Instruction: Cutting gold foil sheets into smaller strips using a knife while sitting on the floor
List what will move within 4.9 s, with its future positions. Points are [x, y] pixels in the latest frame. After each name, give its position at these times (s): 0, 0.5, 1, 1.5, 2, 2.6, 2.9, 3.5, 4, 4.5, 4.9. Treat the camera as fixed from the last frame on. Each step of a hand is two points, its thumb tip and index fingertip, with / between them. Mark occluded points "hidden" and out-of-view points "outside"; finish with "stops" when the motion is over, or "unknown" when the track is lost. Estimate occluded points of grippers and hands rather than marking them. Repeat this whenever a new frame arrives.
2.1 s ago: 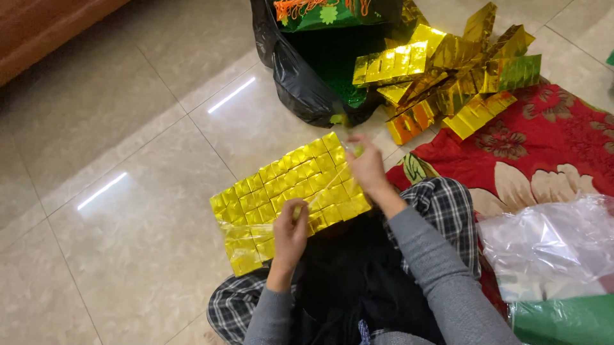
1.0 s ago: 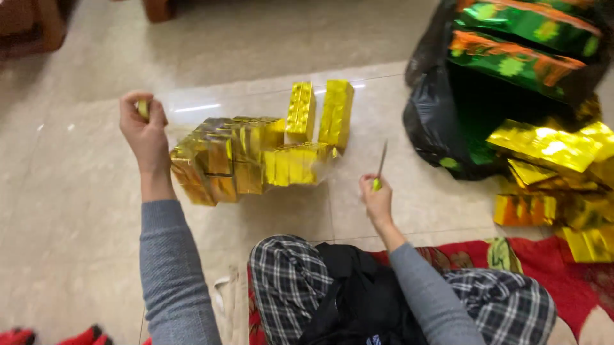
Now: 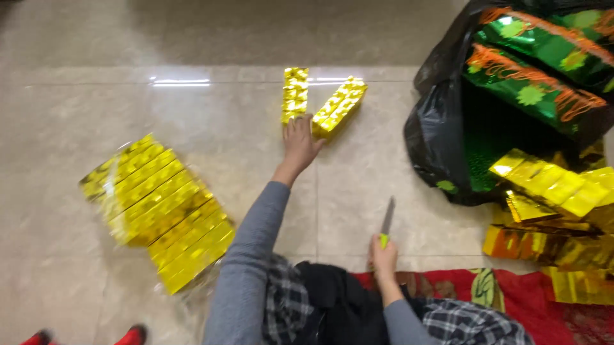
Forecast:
knife with green handle: [387, 226] [381, 226] [370, 230] [365, 242] [359, 236] [363, 227] [358, 209] [363, 234] [396, 225] [394, 234] [383, 247]
gold foil strip: [334, 104] [339, 124] [340, 191] [338, 196] [337, 196] [326, 204] [324, 217] [318, 218] [337, 237] [359, 237] [360, 235]
gold foil strip: [345, 110] [350, 128] [354, 191] [353, 196] [358, 193] [376, 196] [423, 221] stops
left hand: [325, 141]/[311, 116] [334, 160]/[325, 136] [343, 216]/[327, 208] [348, 220]/[335, 213] [348, 221]/[332, 212] [337, 185]/[326, 165] [351, 209]/[346, 185] [342, 208]/[340, 189] [372, 239]/[383, 229] [335, 243]/[327, 228] [362, 271]/[375, 267]
right hand: [376, 235]/[372, 250] [371, 235]/[371, 242] [367, 244]/[372, 232] [366, 258]/[366, 239] [357, 243]/[362, 245] [363, 240]/[366, 241] [358, 225]/[359, 231] [358, 239]/[364, 238] [392, 242]/[397, 242] [388, 250]/[394, 249] [363, 270]/[373, 260]

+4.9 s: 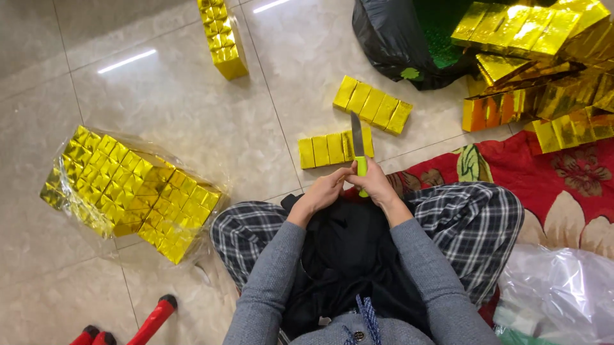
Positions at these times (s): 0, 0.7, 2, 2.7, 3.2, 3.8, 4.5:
knife with green handle: [359, 151] [400, 127] [336, 175] [329, 174] [330, 174] [409, 123] [534, 157]
gold foil strip: [334, 148] [337, 148] [358, 143] [356, 142] [358, 142] [361, 143] [509, 77]
left hand: [342, 181]/[354, 173] [307, 152]/[301, 143] [324, 163]/[324, 166] [323, 167]/[327, 166] [323, 166]/[326, 165] [329, 154]/[325, 154] [330, 148]/[321, 145]
right hand: [346, 180]/[353, 167] [379, 141]/[389, 135] [331, 184]/[336, 170] [330, 187]/[337, 187] [331, 185]/[338, 187] [393, 138]/[400, 134] [526, 143]/[522, 143]

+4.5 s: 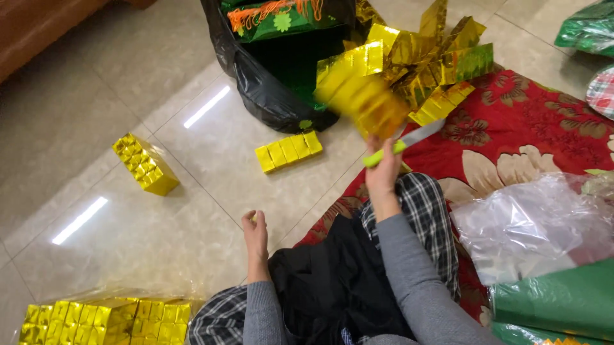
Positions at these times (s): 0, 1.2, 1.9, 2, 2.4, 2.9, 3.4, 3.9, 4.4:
knife with green handle: [403, 144] [301, 173] [302, 173] [309, 155] [307, 153] [295, 166] [277, 211] [269, 221] [292, 188]
gold foil strip: [363, 98] [416, 81] stops
gold foil strip: [289, 151] [276, 198] [270, 198] [271, 198] [279, 199] [277, 197] [278, 185] stops
left hand: [261, 212]/[254, 212] [270, 224]/[260, 218] [267, 223]/[264, 208] [255, 219]/[250, 213] [255, 220]/[252, 225] [255, 220]/[257, 224] [267, 218]/[272, 217] [270, 220]/[272, 218] [256, 216]/[259, 215]
right hand: [391, 138]/[391, 138] [303, 187]/[307, 181] [290, 195]/[299, 183] [296, 175]/[305, 164] [299, 172]/[305, 165] [300, 175]/[299, 169] [279, 219]/[273, 205] [278, 231]/[280, 223] [292, 194]/[293, 189]

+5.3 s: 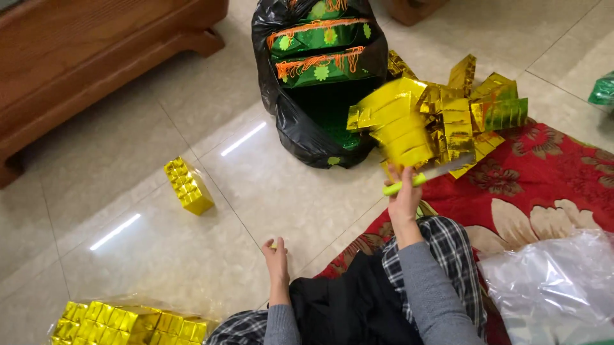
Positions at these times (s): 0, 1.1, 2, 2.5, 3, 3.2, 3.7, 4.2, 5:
knife with green handle: [425, 175] [305, 224] [300, 241] [298, 238] [296, 245] [301, 232] [285, 232] [260, 219] [280, 231]
gold foil strip: [398, 125] hidden [478, 165] stops
gold foil strip: [183, 188] [190, 184] [270, 218] [268, 220] [252, 221] [255, 227] [243, 255] [247, 262] [249, 261]
gold foil strip: [193, 183] [199, 178] [279, 208] [278, 211] [273, 209] [281, 207] [291, 202] stops
left hand: [281, 237]/[272, 241] [215, 194]/[192, 197] [287, 234]/[276, 235] [287, 234]/[276, 235] [274, 228]/[248, 229] [261, 251]/[243, 239] [251, 216]/[235, 207] [258, 227]/[243, 216] [260, 230]/[249, 216]
right hand: [409, 163]/[407, 171] [318, 229]/[318, 225] [304, 251]/[302, 238] [298, 248]/[306, 242] [300, 253]/[308, 252] [304, 241]/[313, 242] [293, 243]/[297, 241] [268, 230]/[273, 229] [280, 235]/[286, 235]

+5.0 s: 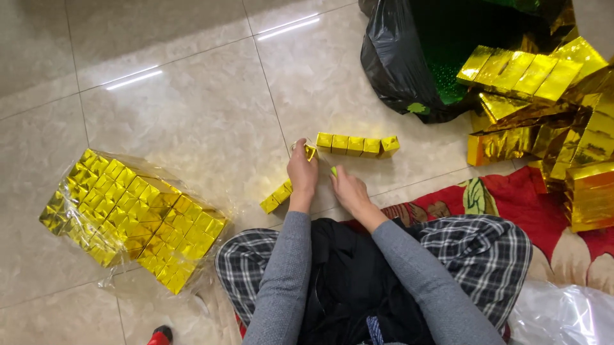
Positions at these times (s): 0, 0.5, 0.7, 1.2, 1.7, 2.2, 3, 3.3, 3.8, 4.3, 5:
knife with green handle: [333, 171] [392, 174] [395, 176] [369, 174] [416, 180] [401, 175] [390, 183] [384, 192] [412, 183] [409, 166] [352, 206]
gold foil strip: [287, 186] [321, 177] [327, 179] [328, 184] [366, 177] [354, 184] [353, 185] [350, 187] [352, 183] [352, 181] [372, 172]
left hand: [311, 160]/[305, 139] [360, 190]/[375, 177] [356, 175]/[370, 162] [311, 163]/[311, 139] [328, 163]/[325, 148] [323, 184]/[315, 178] [327, 198]/[319, 182] [365, 215]/[374, 204] [343, 199]/[342, 183] [319, 187]/[312, 188] [339, 195]/[335, 193]
right hand: [331, 175]/[337, 177] [389, 192]/[391, 193] [385, 193]/[390, 192] [351, 198]/[364, 194] [394, 183]/[402, 189] [391, 183]/[401, 174] [387, 190]/[392, 174] [362, 212]/[372, 205] [383, 188]/[398, 188] [389, 173]/[399, 173] [349, 215]/[354, 202]

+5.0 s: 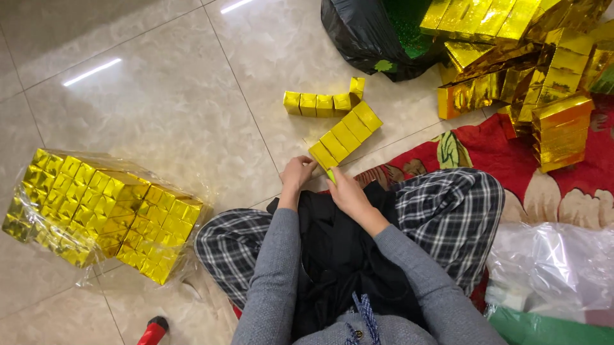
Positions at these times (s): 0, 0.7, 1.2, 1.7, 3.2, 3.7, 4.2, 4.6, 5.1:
knife with green handle: [329, 172] [320, 167] [330, 171] [395, 115] hidden hidden hidden [371, 136] [349, 134]
gold foil strip: [345, 135] [345, 137] [352, 135] [341, 135] [523, 84] stops
gold foil strip: [324, 103] [324, 103] [324, 103] [324, 103] [333, 101] [329, 122] [320, 134] [319, 134] [332, 141]
left hand: [316, 163]/[313, 162] [315, 164]/[317, 164] [308, 163]/[312, 163] [312, 151]/[306, 150] [310, 128]/[305, 99] [315, 134]/[291, 124] [309, 160]/[293, 138] [295, 151]/[271, 130] [311, 156]/[303, 133]
right hand: [327, 181]/[331, 168] [325, 180]/[332, 180] [329, 180]/[337, 179] [380, 126]/[383, 127] unknown

